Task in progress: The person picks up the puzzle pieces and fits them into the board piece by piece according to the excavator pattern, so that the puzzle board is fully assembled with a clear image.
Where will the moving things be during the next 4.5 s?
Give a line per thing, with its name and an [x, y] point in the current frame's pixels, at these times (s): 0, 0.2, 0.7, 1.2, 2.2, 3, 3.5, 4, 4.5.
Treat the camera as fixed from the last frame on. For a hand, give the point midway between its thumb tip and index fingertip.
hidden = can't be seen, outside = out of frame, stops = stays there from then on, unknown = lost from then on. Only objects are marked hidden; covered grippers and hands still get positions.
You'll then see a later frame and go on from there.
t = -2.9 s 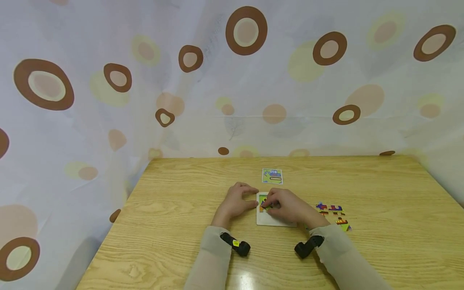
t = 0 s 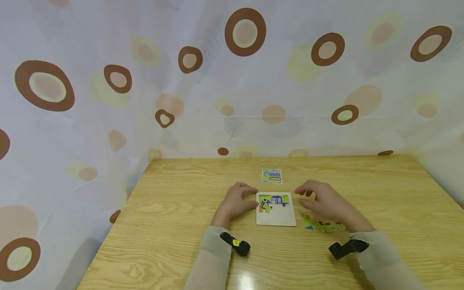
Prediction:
purple and red puzzle piece with excavator front: [321, 208] [321, 208] [321, 208] [321, 208] [322, 208] [318, 204] [311, 202] [298, 201] [285, 201]
right hand: [300, 195] [306, 194] [317, 197] [319, 202] [320, 205] [318, 201] [312, 199] [299, 199] [285, 198]

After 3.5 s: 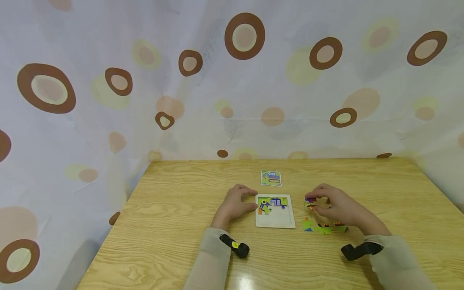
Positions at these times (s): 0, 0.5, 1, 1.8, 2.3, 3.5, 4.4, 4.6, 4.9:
purple and red puzzle piece with excavator front: [310, 204] [297, 203] [284, 203] [275, 207] stops
right hand: [311, 201] [298, 201] [284, 200] [277, 205] [276, 207] [275, 208] [276, 208] [276, 206] [280, 202]

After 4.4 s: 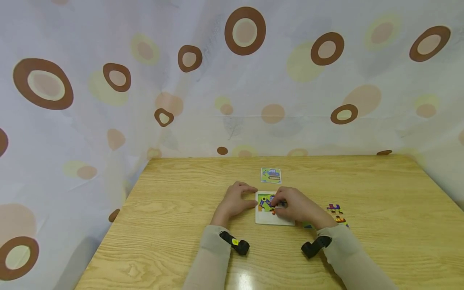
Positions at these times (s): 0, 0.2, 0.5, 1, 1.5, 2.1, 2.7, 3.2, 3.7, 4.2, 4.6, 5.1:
purple and red puzzle piece with excavator rear: [334, 209] [334, 209] [334, 209] [334, 209] [334, 209] [334, 209] [334, 209] [334, 208] [334, 207] [333, 203] [326, 202] [311, 201]
right hand: [276, 205] [276, 204] [280, 199] [291, 198] [305, 196] [321, 198] [329, 202] [328, 204] [329, 206] [329, 202] [323, 201] [310, 200]

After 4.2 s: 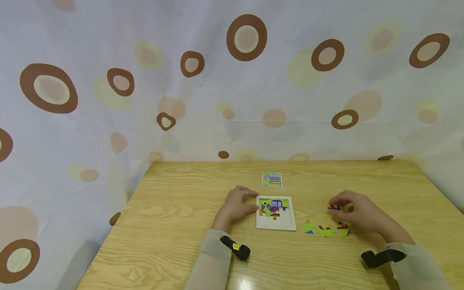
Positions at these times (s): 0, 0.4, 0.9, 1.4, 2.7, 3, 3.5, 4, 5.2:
purple and red puzzle piece with excavator rear: [334, 208] [328, 206] [313, 205] [292, 205] [284, 210] stops
right hand: [330, 206] [324, 206] [311, 204] [293, 203] [282, 211] [282, 210] [283, 211] [284, 212] [306, 210]

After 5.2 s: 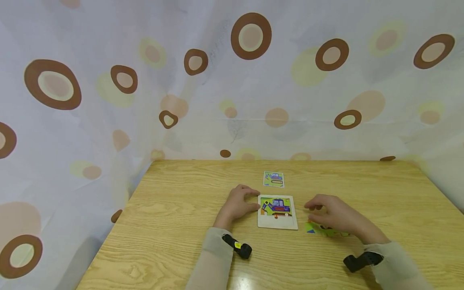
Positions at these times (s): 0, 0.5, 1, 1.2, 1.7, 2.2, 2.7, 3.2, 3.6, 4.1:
green puzzle piece with blue patch: [310, 228] [310, 228] [310, 227] [310, 227] [307, 223] [295, 216] [281, 213] [270, 214] [266, 218] [266, 219]
right hand: [308, 209] [312, 217] [310, 222] [309, 222] [307, 218] [295, 213] [282, 211] [273, 211] [270, 215] [269, 216]

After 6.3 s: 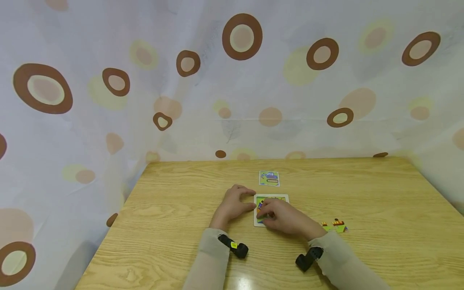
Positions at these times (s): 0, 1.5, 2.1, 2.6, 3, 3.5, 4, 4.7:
lime green puzzle piece with dark tips: [328, 228] [328, 228] [328, 228] [328, 228] [328, 228] [322, 229] [318, 226] [305, 216]
right hand: [264, 217] [293, 206] [311, 204] [321, 211] [323, 217] [322, 221] [321, 221] [309, 211]

